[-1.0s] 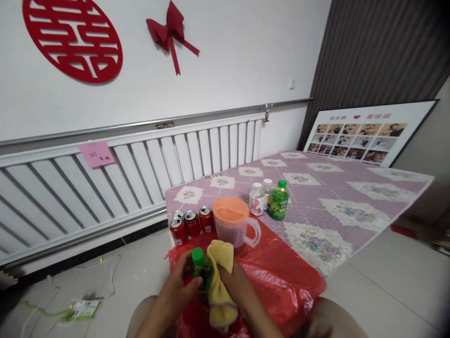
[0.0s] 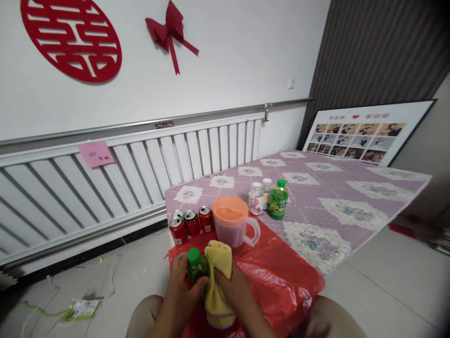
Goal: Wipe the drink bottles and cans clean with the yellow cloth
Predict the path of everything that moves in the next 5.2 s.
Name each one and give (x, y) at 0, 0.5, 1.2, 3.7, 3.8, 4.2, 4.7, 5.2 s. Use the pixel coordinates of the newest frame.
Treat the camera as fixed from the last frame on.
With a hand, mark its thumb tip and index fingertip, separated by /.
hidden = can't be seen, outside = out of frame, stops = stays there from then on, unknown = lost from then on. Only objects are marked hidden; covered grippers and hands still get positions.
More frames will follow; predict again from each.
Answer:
green tea bottle with green cap: (198, 269) (195, 273) (196, 274) (197, 274) (194, 274) (185, 270) (171, 264) (172, 279)
yellow cloth: (218, 282) (212, 274) (212, 272) (215, 282) (212, 278) (207, 287) (184, 284) (192, 289)
left hand: (202, 276)/(196, 255) (199, 282)/(195, 256) (198, 283)/(196, 257) (199, 282)/(192, 257) (201, 281)/(194, 257) (187, 273)/(179, 252) (187, 275)/(177, 255) (182, 284)/(174, 262)
right hand: (214, 265)/(212, 248) (207, 257)/(204, 248) (206, 256)/(204, 245) (210, 261)/(207, 249) (207, 263)/(206, 246) (206, 273)/(202, 259) (187, 294)/(183, 260) (194, 291)/(189, 261)

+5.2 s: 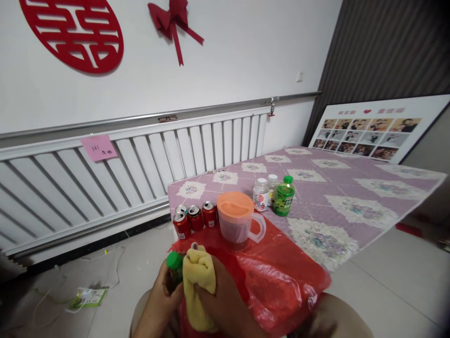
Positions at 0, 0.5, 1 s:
yellow cloth: (198, 284) (211, 289) (207, 289)
right hand: (200, 286)/(194, 256) (213, 284)/(204, 262) (208, 290)/(202, 268)

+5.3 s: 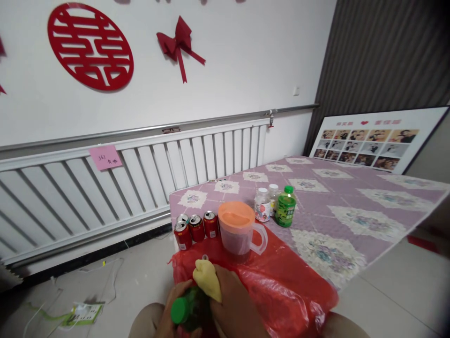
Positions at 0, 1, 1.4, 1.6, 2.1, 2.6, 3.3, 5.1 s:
green tea bottle with green cap: (193, 306) (181, 311) (179, 316) (189, 309) (183, 309) (171, 325) (171, 324) (186, 311)
yellow cloth: (207, 280) (200, 299) (192, 302) (212, 301) (203, 297) (183, 301) (184, 300) (208, 290)
left hand: (196, 324)/(191, 284) (193, 319)/(184, 275) (190, 321)/(183, 286) (189, 324)/(182, 287) (189, 323)/(180, 288) (188, 318)/(184, 291) (191, 316)/(182, 284) (187, 321)/(178, 285)
right hand: (214, 296)/(202, 270) (204, 318)/(204, 265) (205, 319)/(189, 278) (217, 305)/(205, 275) (206, 328)/(200, 273) (205, 331)/(181, 289) (202, 323)/(180, 287) (220, 306)/(202, 275)

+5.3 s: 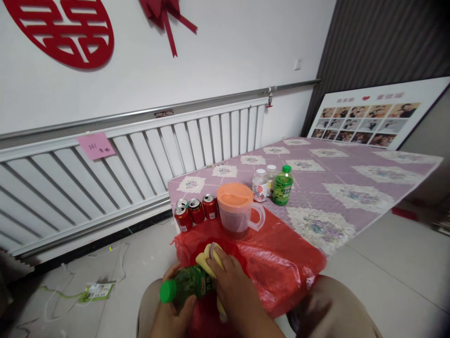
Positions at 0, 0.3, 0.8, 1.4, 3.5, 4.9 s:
green tea bottle with green cap: (191, 283) (190, 287) (193, 284) (182, 297) (191, 284) (197, 284)
yellow cloth: (210, 263) (202, 263) (208, 258) (189, 272) (209, 261) (214, 257)
left hand: (190, 291)/(178, 263) (191, 293)/(178, 263) (194, 295)/(182, 265) (198, 293)/(189, 265) (193, 287)/(183, 263) (200, 298)/(190, 267)
right hand: (226, 277)/(205, 256) (216, 277)/(198, 263) (222, 275)/(204, 258) (208, 285)/(188, 268) (222, 283)/(205, 259) (227, 271)/(212, 254)

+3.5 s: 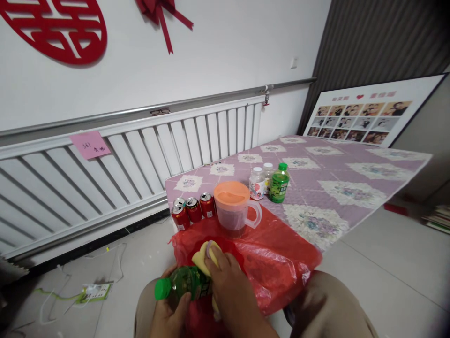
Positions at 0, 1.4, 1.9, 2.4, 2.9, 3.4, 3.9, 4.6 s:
green tea bottle with green cap: (188, 283) (195, 282) (184, 290) (193, 282) (178, 298) (197, 282) stops
yellow cloth: (206, 259) (212, 255) (193, 265) (214, 255) (181, 269) (213, 255) (207, 255) (213, 256)
left hand: (190, 285)/(181, 262) (197, 296)/(187, 265) (196, 296)/(187, 264) (191, 292)/(182, 264) (195, 294)/(186, 266) (195, 297)/(185, 268) (194, 298)/(184, 268) (190, 291)/(180, 264)
right hand: (219, 281)/(202, 257) (224, 269)/(210, 252) (206, 277)/(191, 263) (228, 268)/(214, 249) (191, 282)/(183, 272) (228, 265)/(212, 247) (218, 271)/(205, 250) (227, 271)/(213, 249)

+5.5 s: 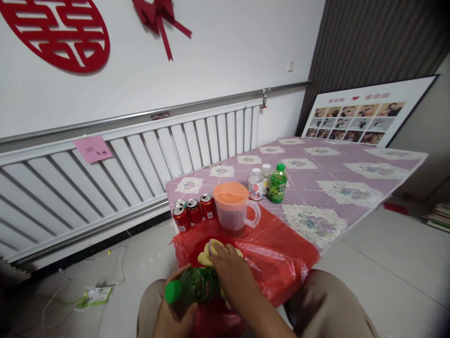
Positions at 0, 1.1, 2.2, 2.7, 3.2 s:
green tea bottle with green cap: (198, 284) hidden (198, 284) (195, 285) (196, 270)
yellow cloth: (210, 253) (219, 256) (219, 257) (218, 257) (213, 250)
right hand: (220, 260)/(207, 250) (233, 272)/(217, 251) (232, 266)/(217, 252) (233, 267)/(218, 253) (227, 260)/(211, 246)

